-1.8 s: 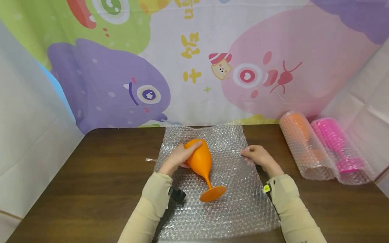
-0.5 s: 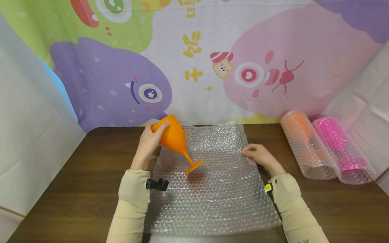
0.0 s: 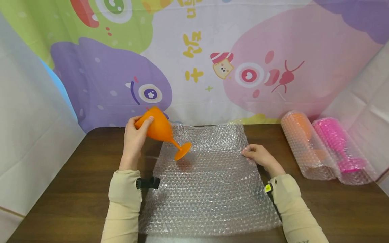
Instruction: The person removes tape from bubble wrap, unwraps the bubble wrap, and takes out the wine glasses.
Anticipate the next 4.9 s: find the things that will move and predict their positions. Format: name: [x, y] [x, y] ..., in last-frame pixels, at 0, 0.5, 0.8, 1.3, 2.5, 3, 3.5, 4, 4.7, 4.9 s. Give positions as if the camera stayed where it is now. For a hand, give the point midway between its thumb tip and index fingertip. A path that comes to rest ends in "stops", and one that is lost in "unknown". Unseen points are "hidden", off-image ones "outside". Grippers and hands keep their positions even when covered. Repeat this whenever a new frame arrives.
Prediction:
orange plastic wine glass: [163, 131] [150, 125] [144, 123] [133, 125] [110, 127] stops
left hand: [148, 117] [141, 116] [137, 115] [132, 118] [110, 117] [106, 115] [102, 113] [98, 113] [95, 108] [100, 106]
right hand: [239, 152] [239, 152] [239, 152] [239, 152] [239, 152] [239, 152] [239, 152] [239, 152] [246, 147] [252, 142]

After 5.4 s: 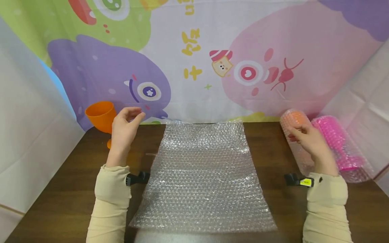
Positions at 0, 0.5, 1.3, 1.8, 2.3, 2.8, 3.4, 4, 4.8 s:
orange plastic wine glass: [301, 132] [301, 132] [300, 134] [296, 135] [292, 136] [287, 136] [283, 135] [264, 138] [239, 143]
clear bubble wrap sheet: [303, 143] [303, 143] [301, 143] [297, 143] [292, 142] [287, 142] [283, 142] [266, 147] [242, 153]
left hand: [143, 112] [158, 121] [166, 127] [172, 130] [176, 133] [179, 136] [182, 137] [184, 141] [193, 146]
right hand: [282, 128] [314, 126] [304, 136] [299, 136] [293, 136] [288, 135] [283, 136] unknown

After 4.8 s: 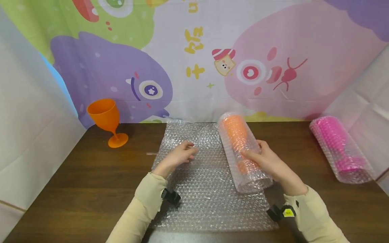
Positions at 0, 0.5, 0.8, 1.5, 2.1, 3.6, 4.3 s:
orange plastic wine glass: [240, 142] [229, 148] [223, 153] [223, 155] [225, 155] [221, 155] [221, 155]
clear bubble wrap sheet: [243, 153] [230, 158] [225, 163] [225, 164] stops
left hand: [193, 145] [196, 146] [198, 144] [208, 133] [211, 133] [205, 134] [203, 132]
right hand: [242, 145] [233, 151] [229, 154] [227, 157] [223, 135] [215, 139] [215, 138]

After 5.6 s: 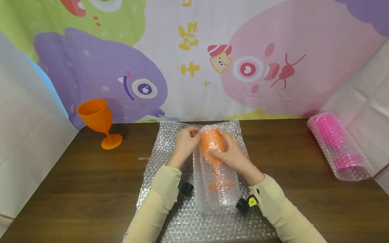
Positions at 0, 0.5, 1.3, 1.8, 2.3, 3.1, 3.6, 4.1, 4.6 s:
left hand: [198, 132] [196, 131] [189, 133] [188, 133] [193, 131] stops
right hand: [211, 139] [211, 139] [212, 140] [212, 140] [212, 140] [208, 128] [200, 132] [202, 134] [204, 134]

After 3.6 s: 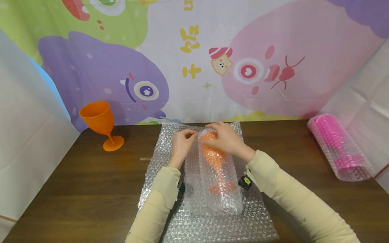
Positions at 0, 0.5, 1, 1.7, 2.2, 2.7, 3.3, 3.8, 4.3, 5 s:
left hand: [195, 132] [194, 133] [193, 134] [190, 135] [188, 136] [186, 137] stops
right hand: [202, 133] [204, 135] [205, 135] [207, 135] [207, 135] [208, 135] [210, 134] [213, 134] [213, 134] [217, 136]

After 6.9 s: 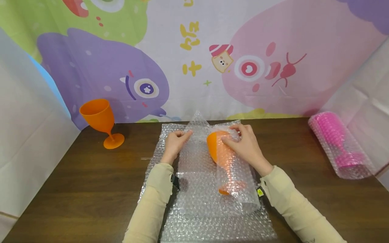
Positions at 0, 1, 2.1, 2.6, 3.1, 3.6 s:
left hand: [187, 136] [184, 136] [182, 136] stops
right hand: [223, 133] [230, 133] [227, 134] [231, 134] [234, 134] [238, 133]

